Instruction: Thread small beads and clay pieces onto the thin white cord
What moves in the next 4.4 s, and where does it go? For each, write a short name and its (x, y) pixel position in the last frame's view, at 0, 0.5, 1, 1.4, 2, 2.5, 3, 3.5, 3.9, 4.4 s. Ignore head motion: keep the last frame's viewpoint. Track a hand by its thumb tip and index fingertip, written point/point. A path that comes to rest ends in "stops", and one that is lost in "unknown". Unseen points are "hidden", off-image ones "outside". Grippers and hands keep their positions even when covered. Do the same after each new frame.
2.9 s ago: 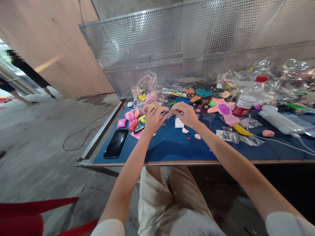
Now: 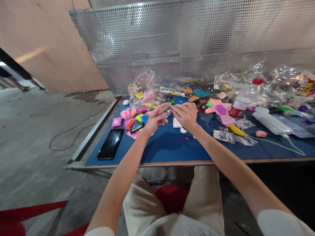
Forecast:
thin white cord: (170, 113) (170, 114) (169, 118) (169, 119) (170, 118) (169, 121) (167, 118) stops
left hand: (167, 116)/(168, 105) (169, 116)/(169, 105) (168, 117)/(169, 108) (168, 117)/(170, 109) (168, 117)/(169, 107) (170, 114)/(167, 108) (168, 115)/(168, 111) (171, 116)/(169, 116) stops
right hand: (171, 110)/(168, 108) (172, 110)/(168, 110) (170, 112)/(168, 113) (170, 112)/(169, 113) (171, 112)/(173, 114) (171, 111)/(171, 113) (169, 112)/(170, 110) (170, 111)/(168, 113) stops

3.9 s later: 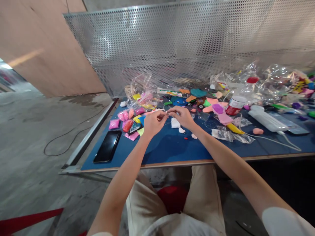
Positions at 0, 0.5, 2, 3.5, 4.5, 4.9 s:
thin white cord: (167, 118) (167, 116) (167, 116) (167, 116) (169, 107) (169, 113)
left hand: (169, 115)/(168, 116) (166, 115)/(166, 116) (166, 114)/(165, 114) (170, 113)/(166, 116) (165, 104)/(166, 104) (167, 112)/(168, 111)
right hand: (168, 112)/(166, 114) (166, 110)/(167, 115) (167, 110)/(167, 109) (168, 112)/(164, 113) (172, 101)/(170, 99) (170, 108)/(170, 110)

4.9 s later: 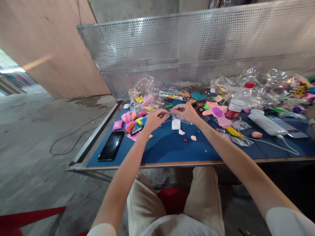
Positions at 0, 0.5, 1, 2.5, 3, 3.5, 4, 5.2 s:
thin white cord: (170, 116) (167, 119) (166, 120) (167, 119) (169, 115) (169, 115) (170, 114) (158, 113)
left hand: (167, 115)/(168, 114) (167, 116)/(165, 118) (167, 116)/(166, 114) (168, 115)/(167, 116) (167, 113)/(162, 105) (164, 114)/(163, 111) (166, 118)/(165, 119) (145, 101)/(146, 103)
right hand: (171, 111)/(170, 113) (168, 114)/(166, 116) (167, 114)/(168, 117) (167, 114)/(168, 116) (170, 112)/(169, 113) (171, 112)/(174, 113) (177, 106)/(174, 110) (170, 114)/(167, 115)

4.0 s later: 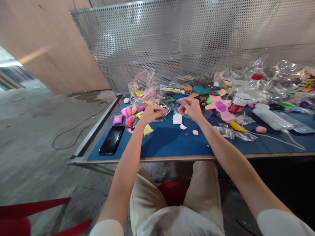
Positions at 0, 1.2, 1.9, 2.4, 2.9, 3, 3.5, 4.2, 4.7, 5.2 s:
thin white cord: (172, 108) (158, 106) (166, 139) (173, 138) (173, 138) (173, 138) (173, 138) (163, 143) (166, 137) (168, 113)
left hand: (167, 112)/(166, 113) (145, 94)/(146, 97) (165, 129)/(165, 122) (174, 143)/(174, 131) (175, 145)/(173, 133) (174, 145)/(173, 132) (173, 141)/(171, 130) (164, 139)/(167, 131) (170, 127)/(169, 128) (169, 107)/(166, 108)
right hand: (178, 99)/(176, 104) (171, 108)/(168, 109) (186, 103)/(189, 105) (190, 108)/(197, 109) (160, 102)/(157, 105) (162, 102)/(161, 105) (197, 110)/(198, 112) (212, 140)/(211, 143) (214, 125)/(213, 127) (170, 94)/(171, 97)

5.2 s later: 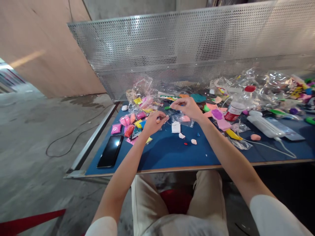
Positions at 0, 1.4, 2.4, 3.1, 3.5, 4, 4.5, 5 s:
thin straight wire: (176, 96) (182, 83) (177, 89) (176, 90) (177, 85) (163, 100) (166, 92) (177, 79)
left hand: (168, 117)/(165, 118) (163, 114)/(161, 113) (164, 115)/(161, 114) (162, 116)/(160, 120) (162, 115)/(160, 119) (162, 117)/(160, 117) (162, 118)/(158, 118) (159, 115)/(158, 115)
right hand: (170, 105)/(170, 108) (162, 111)/(163, 113) (161, 113)/(162, 114) (162, 116)/(162, 117) (161, 113)/(163, 115) (160, 116)/(162, 118) (159, 115)/(162, 117) (161, 113)/(163, 115)

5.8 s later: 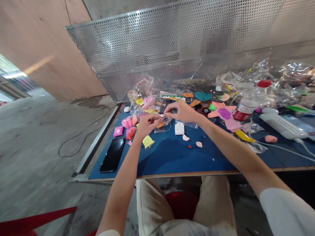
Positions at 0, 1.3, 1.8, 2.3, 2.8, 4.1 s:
thin straight wire: (187, 84) (173, 83) (171, 86) (167, 85) (168, 80) (172, 88)
left hand: (162, 119)/(162, 121) (163, 118)/(162, 120) (163, 120)/(159, 110) (163, 120)/(159, 117) (161, 116)/(160, 120) (163, 116)/(160, 115)

